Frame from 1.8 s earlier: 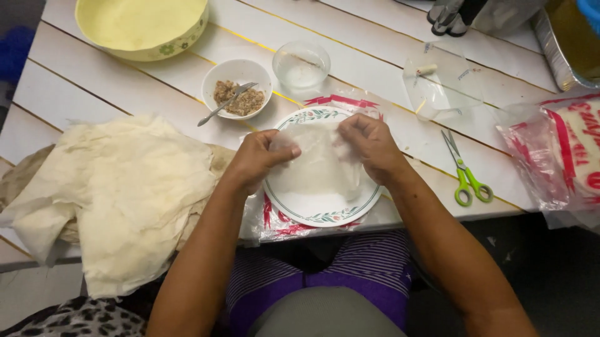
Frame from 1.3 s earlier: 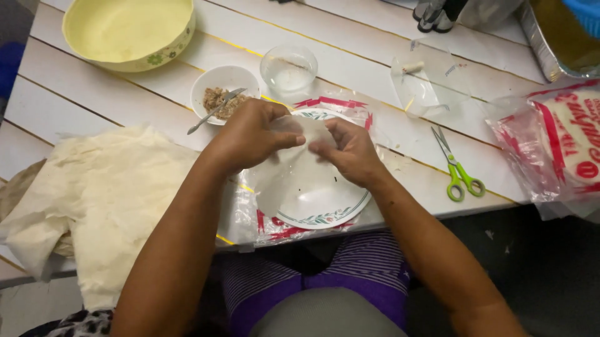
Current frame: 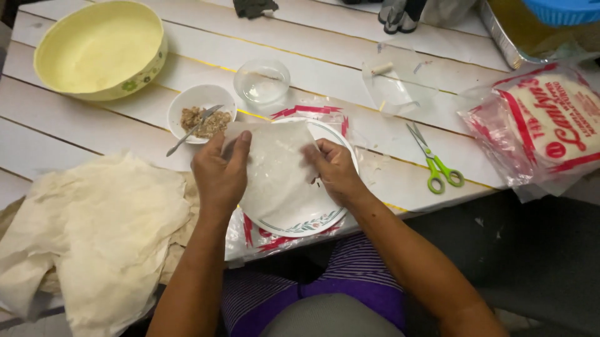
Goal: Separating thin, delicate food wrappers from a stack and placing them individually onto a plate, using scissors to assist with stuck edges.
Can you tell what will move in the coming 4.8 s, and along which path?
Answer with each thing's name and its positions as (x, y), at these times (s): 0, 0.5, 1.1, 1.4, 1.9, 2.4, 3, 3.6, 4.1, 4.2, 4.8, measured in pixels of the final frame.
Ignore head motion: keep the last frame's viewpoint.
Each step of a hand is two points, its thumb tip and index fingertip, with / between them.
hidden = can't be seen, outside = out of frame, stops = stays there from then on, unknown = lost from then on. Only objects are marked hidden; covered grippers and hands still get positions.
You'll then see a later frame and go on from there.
thin translucent lumpia wrapper: (275, 167) (274, 165) (273, 146) (273, 140) (265, 143) (278, 151) (282, 147) (286, 144) (296, 133) (289, 133) (282, 125)
green-handled scissors: (432, 160) (432, 160) (432, 160) (432, 160) (432, 160) (432, 160) (432, 160) (432, 160) (432, 163) (430, 167) (437, 184)
left hand: (243, 134)/(238, 151) (245, 134)/(246, 147) (252, 118)/(258, 133) (250, 110)/(258, 123) (238, 126)/(234, 123) (263, 132)/(259, 126) (262, 114)/(260, 116) (266, 107)/(268, 110) (257, 97)/(256, 98) (251, 95)/(251, 98) (246, 87)/(245, 94)
right hand: (304, 148)/(303, 155) (311, 147)/(300, 155) (324, 162)/(316, 153) (305, 169)/(296, 169) (300, 167)/(300, 161) (302, 173)/(306, 161) (313, 166)/(315, 160) (355, 179)/(356, 165) (438, 185)/(449, 176) (440, 188)/(452, 179) (442, 212)/(456, 196)

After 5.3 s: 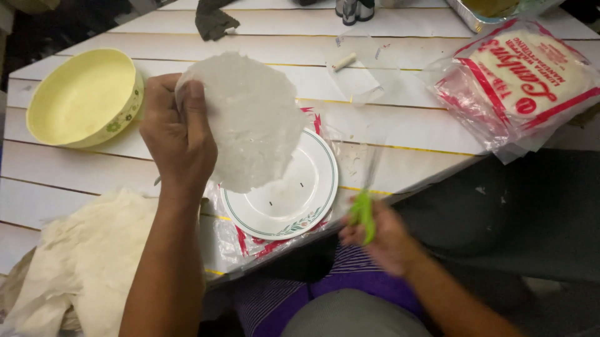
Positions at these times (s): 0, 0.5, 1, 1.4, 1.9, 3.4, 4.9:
thin translucent lumpia wrapper: (246, 120) (242, 116) (244, 121) (241, 129) (235, 137) (221, 153) (211, 169)
green-handled scissors: (364, 200) (284, 223) (274, 207) (275, 201) (271, 203) (263, 204) (262, 203)
left hand: (189, 83)/(193, 93) (185, 73)/(190, 86) (182, 74)/(187, 88) (179, 89)/(183, 105) (174, 97)/(177, 117) (161, 115)/(166, 131) (156, 128)/(161, 142)
right hand: (356, 228)/(350, 202) (286, 262)/(266, 235) (275, 242)/(253, 220) (271, 236)/(255, 215) (267, 236)/(253, 217) (253, 247)/(246, 219) (253, 235)/(248, 218)

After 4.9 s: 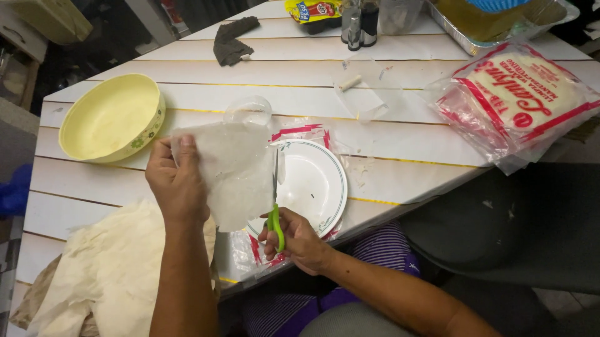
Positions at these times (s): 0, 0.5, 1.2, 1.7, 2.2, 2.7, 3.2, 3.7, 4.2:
thin translucent lumpia wrapper: (231, 172) (225, 176) (215, 190) (203, 198) (204, 195) (198, 192) (216, 193) stops
green-handled scissors: (275, 206) (268, 211) (260, 214) (249, 221) (248, 221) (255, 220) (265, 215) stops
left hand: (185, 135)/(189, 148) (179, 138)/(183, 149) (171, 156)/(172, 165) (153, 167)/(157, 177) (158, 165)/(164, 168) (164, 160)/(165, 168) (180, 154)/(183, 159) stops
right hand: (267, 235)/(261, 222) (267, 242)/(253, 225) (257, 244)/(253, 235) (244, 253)/(241, 239) (238, 253)/(238, 236) (251, 252)/(241, 235) (266, 248)/(250, 227) (267, 239)/(255, 222) (267, 241)/(251, 224)

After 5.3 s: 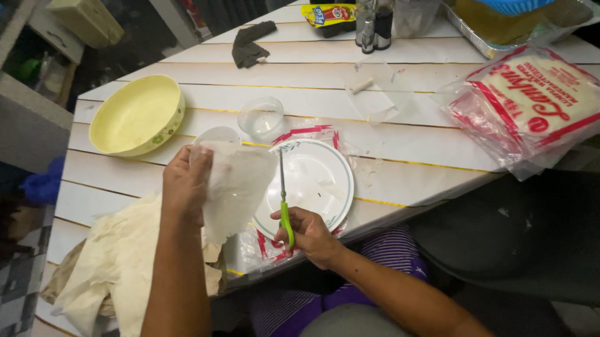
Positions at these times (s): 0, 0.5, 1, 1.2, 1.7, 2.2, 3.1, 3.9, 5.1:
thin translucent lumpia wrapper: (234, 183) (244, 191) (279, 195) (280, 193) (276, 195) (267, 196) (254, 202) (257, 201) (275, 201)
green-handled scissors: (284, 203) (331, 171) (313, 160) (313, 156) (290, 141) (304, 133) (396, 155) (392, 158) (392, 158)
left hand: (209, 150)/(211, 153) (228, 154)/(228, 153) (255, 171)/(253, 173) (255, 173)/(255, 175) (253, 182)/(253, 178) (250, 186)/(246, 181) (234, 195)/(232, 190) (238, 193)/(235, 189) (245, 191)/(248, 192)
right hand: (276, 234)/(273, 218) (313, 198)/(319, 175) (301, 188)/(316, 158) (306, 185)/(318, 155) (285, 174)/(294, 140) (306, 162)/(310, 136) (410, 174)/(417, 157) (335, 185)/(334, 182) (290, 187)/(296, 183)

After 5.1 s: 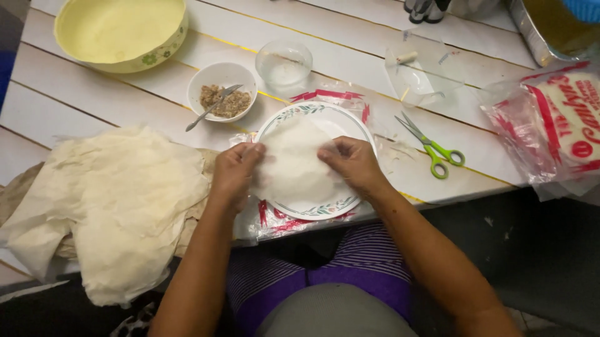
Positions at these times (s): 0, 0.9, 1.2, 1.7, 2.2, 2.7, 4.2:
thin translucent lumpia wrapper: (294, 165) (302, 176) (304, 177) (303, 183) (294, 168) (297, 172) (292, 174)
left hand: (262, 146)/(264, 148) (294, 155)/(293, 150) (297, 153)/(297, 152) (295, 153)/(299, 158) (269, 135)/(278, 143) (270, 139)/(275, 145) (287, 137)/(291, 146)
right hand: (316, 153)/(321, 150) (310, 163)/(306, 148) (305, 158)/(306, 147) (299, 148)/(297, 149) (318, 166)/(316, 153) (330, 163)/(327, 157) (313, 159)/(321, 114)

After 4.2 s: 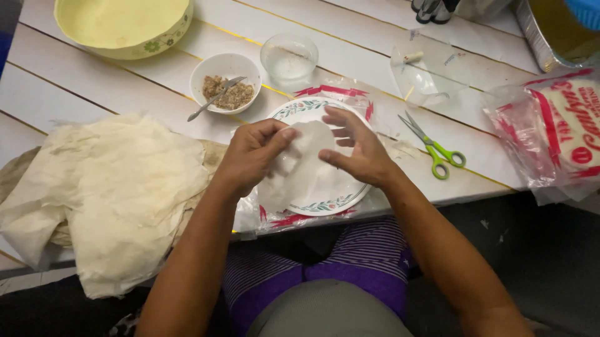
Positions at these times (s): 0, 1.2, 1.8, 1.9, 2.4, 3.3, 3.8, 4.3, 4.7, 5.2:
thin translucent lumpia wrapper: (296, 167) (312, 161) (310, 159) (310, 159) (310, 158) (312, 169) (309, 161) (314, 160) stops
left hand: (293, 129)/(297, 139) (287, 154)/(282, 137) (278, 140)/(277, 136) (277, 140)/(277, 135) (284, 143)/(278, 135) (307, 149)/(303, 136) (289, 140)/(288, 125) (294, 129)/(294, 121) (298, 126)/(300, 118) (276, 147)/(274, 128)
right hand: (317, 153)/(327, 109) (338, 138)/(338, 136) (337, 145)/(338, 142) (338, 144)/(338, 142) (333, 144)/(331, 140) (328, 150)/(328, 145) (336, 163)/(343, 143) (345, 162)/(348, 128) (346, 167)/(353, 129) (362, 159)/(377, 137)

